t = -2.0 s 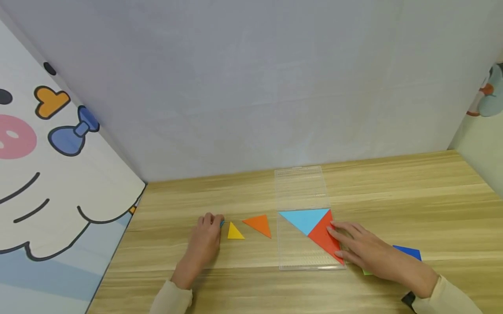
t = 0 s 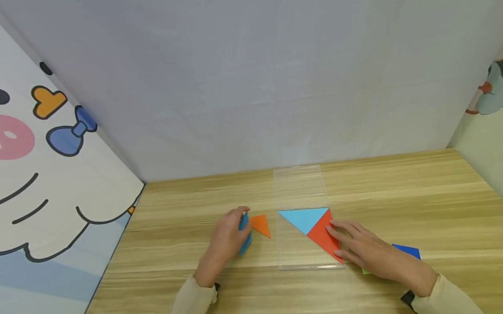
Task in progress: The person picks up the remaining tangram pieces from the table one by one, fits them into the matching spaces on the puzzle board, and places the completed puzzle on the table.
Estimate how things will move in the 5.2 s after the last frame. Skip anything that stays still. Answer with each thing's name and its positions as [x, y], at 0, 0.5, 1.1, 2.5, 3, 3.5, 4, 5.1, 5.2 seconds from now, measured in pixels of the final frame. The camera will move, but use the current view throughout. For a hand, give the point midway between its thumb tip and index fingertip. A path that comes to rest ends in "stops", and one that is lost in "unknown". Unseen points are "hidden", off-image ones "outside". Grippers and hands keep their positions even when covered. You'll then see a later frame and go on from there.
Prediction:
blue parallelogram tangram piece: [245, 234] [257, 232] [270, 233] [286, 241] [288, 241] [286, 240] [287, 245] [293, 246] [294, 246]
left hand: [248, 211] [259, 209] [268, 211] [284, 222] [285, 226] [282, 224] [282, 230] [284, 236] [285, 237]

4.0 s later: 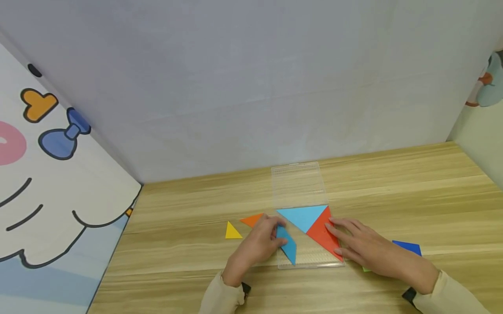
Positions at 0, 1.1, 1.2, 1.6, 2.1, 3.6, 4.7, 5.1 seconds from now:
blue parallelogram tangram piece: [287, 243] [293, 245] [293, 245] [295, 248] [295, 248] [313, 258] [320, 258] [320, 258]
left hand: [281, 229] [283, 235] [284, 236] [289, 241] [300, 257] [312, 261] [321, 269] [320, 268]

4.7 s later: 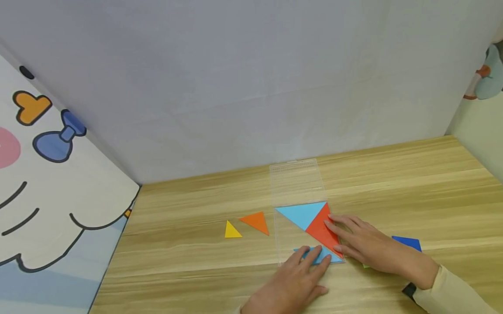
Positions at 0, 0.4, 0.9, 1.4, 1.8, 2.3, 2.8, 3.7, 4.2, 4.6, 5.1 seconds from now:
small green triangle tangram piece: [366, 266] [366, 266] [366, 266] [366, 266] [366, 266] [366, 266] [366, 266] [366, 256] [363, 251] stops
right hand: [322, 231] [322, 231] [322, 233] [322, 234] [323, 234] [327, 236] [338, 238] [353, 253] [352, 249] stops

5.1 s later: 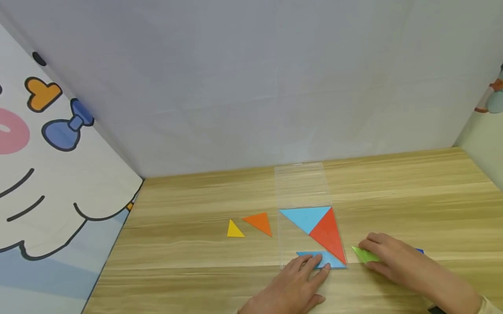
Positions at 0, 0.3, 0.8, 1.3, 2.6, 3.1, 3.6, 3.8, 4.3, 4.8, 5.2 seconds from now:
small green triangle tangram piece: [366, 256] [367, 256] [369, 254] [371, 255] [353, 250] [347, 247] [334, 249] [331, 251] [329, 252] [331, 246] [329, 247]
right hand: [353, 253] [354, 252] [357, 250] [359, 250] [340, 245] [332, 243] [322, 245] [320, 244] stops

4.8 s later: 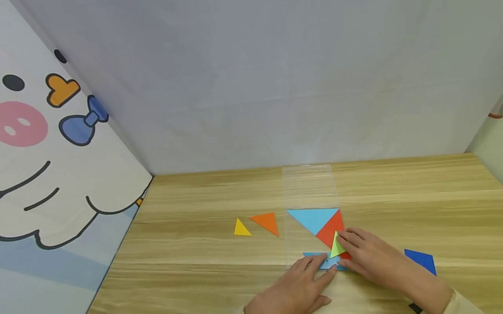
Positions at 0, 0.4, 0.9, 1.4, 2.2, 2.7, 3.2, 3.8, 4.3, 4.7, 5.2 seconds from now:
small green triangle tangram piece: [338, 248] [337, 250] [332, 251] [331, 252] [329, 248] [322, 246] [320, 246] stops
right hand: [327, 245] [324, 246] [322, 246] [321, 249] [322, 252] [320, 252] [321, 249] [322, 252] stops

